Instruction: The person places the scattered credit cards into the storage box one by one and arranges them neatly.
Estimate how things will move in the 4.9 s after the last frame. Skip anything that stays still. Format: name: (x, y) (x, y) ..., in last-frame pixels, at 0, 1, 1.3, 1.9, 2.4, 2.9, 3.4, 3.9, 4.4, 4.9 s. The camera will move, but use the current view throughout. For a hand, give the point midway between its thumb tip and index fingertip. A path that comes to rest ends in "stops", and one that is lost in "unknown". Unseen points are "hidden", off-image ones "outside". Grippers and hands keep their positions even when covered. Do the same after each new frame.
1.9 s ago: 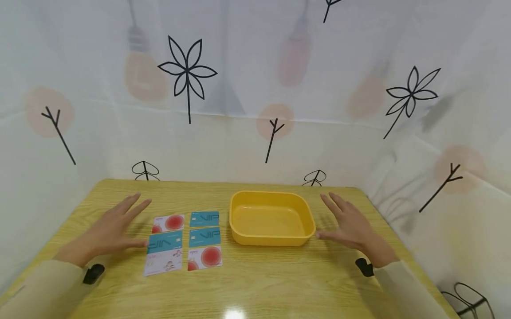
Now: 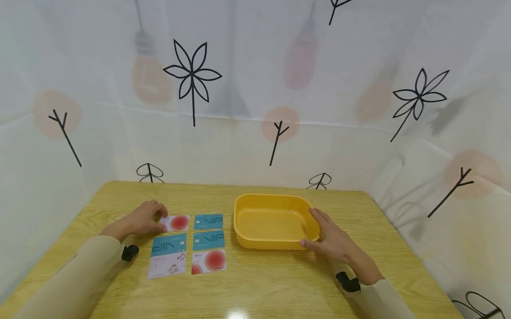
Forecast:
white card with red circles: (174, 223) (175, 220) (175, 222) (176, 222) (188, 215) (200, 207) (222, 202) (249, 204) (269, 206) (279, 211)
left hand: (173, 224) (179, 221) (180, 223) (181, 225) (192, 217) (204, 210) (226, 204) (254, 205) (274, 207) (283, 212)

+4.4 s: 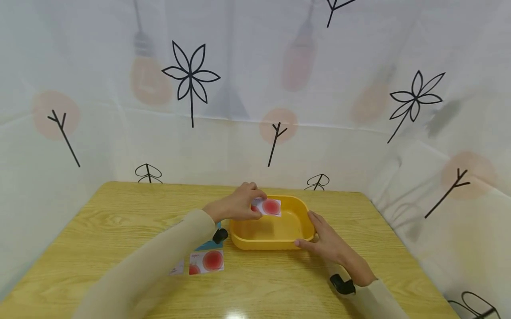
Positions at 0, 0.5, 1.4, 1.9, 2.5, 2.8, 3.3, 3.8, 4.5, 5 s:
white card with red circles: (267, 206) (277, 211) (282, 219) (281, 220) stops
left hand: (271, 208) (281, 213) (287, 224) (284, 226) (285, 219) (283, 213) (267, 220) (241, 221) (215, 223) (214, 225)

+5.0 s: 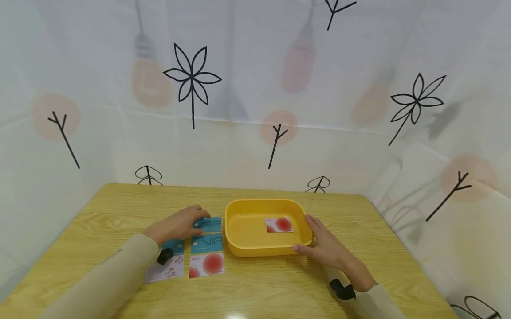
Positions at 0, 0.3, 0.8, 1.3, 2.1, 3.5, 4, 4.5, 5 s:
teal VIP card: (208, 225) (207, 225) (207, 224) (205, 222) (206, 222) (209, 222) (209, 221) (206, 220) (201, 215)
left hand: (214, 227) (213, 228) (212, 226) (210, 224) (210, 223) (214, 224) (214, 224) (211, 221) (206, 218)

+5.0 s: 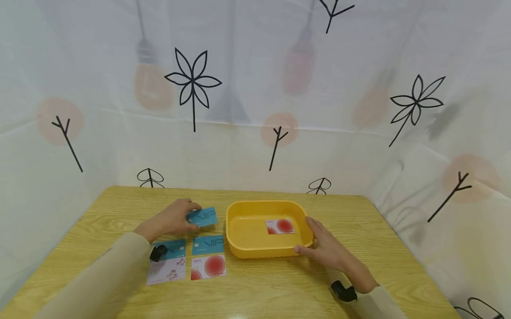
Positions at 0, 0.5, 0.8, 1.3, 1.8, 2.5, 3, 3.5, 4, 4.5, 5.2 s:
teal VIP card: (202, 217) (203, 210) (209, 207) (225, 207) (235, 212) (249, 219) (254, 223) stops
left hand: (207, 219) (208, 213) (215, 210) (230, 211) (240, 215) (255, 222) (259, 224) stops

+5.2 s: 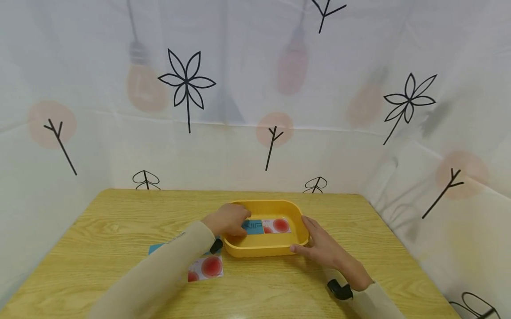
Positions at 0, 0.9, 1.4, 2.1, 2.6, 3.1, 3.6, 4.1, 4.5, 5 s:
left hand: (255, 226) (240, 226) (222, 233) (198, 238) (183, 247) (174, 252) (174, 253) (175, 250) (175, 247) (171, 247)

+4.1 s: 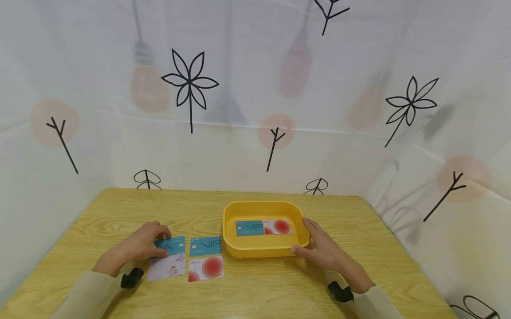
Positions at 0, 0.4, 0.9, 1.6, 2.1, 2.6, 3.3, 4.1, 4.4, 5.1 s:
teal VIP card: (169, 246) (170, 245) (168, 243) (170, 242) (171, 240) (171, 240) (174, 238) (176, 233) (186, 225) (217, 218)
left hand: (176, 250) (176, 247) (172, 247) (172, 246) (174, 244) (171, 240) (172, 236) (174, 229) (185, 222) (216, 217)

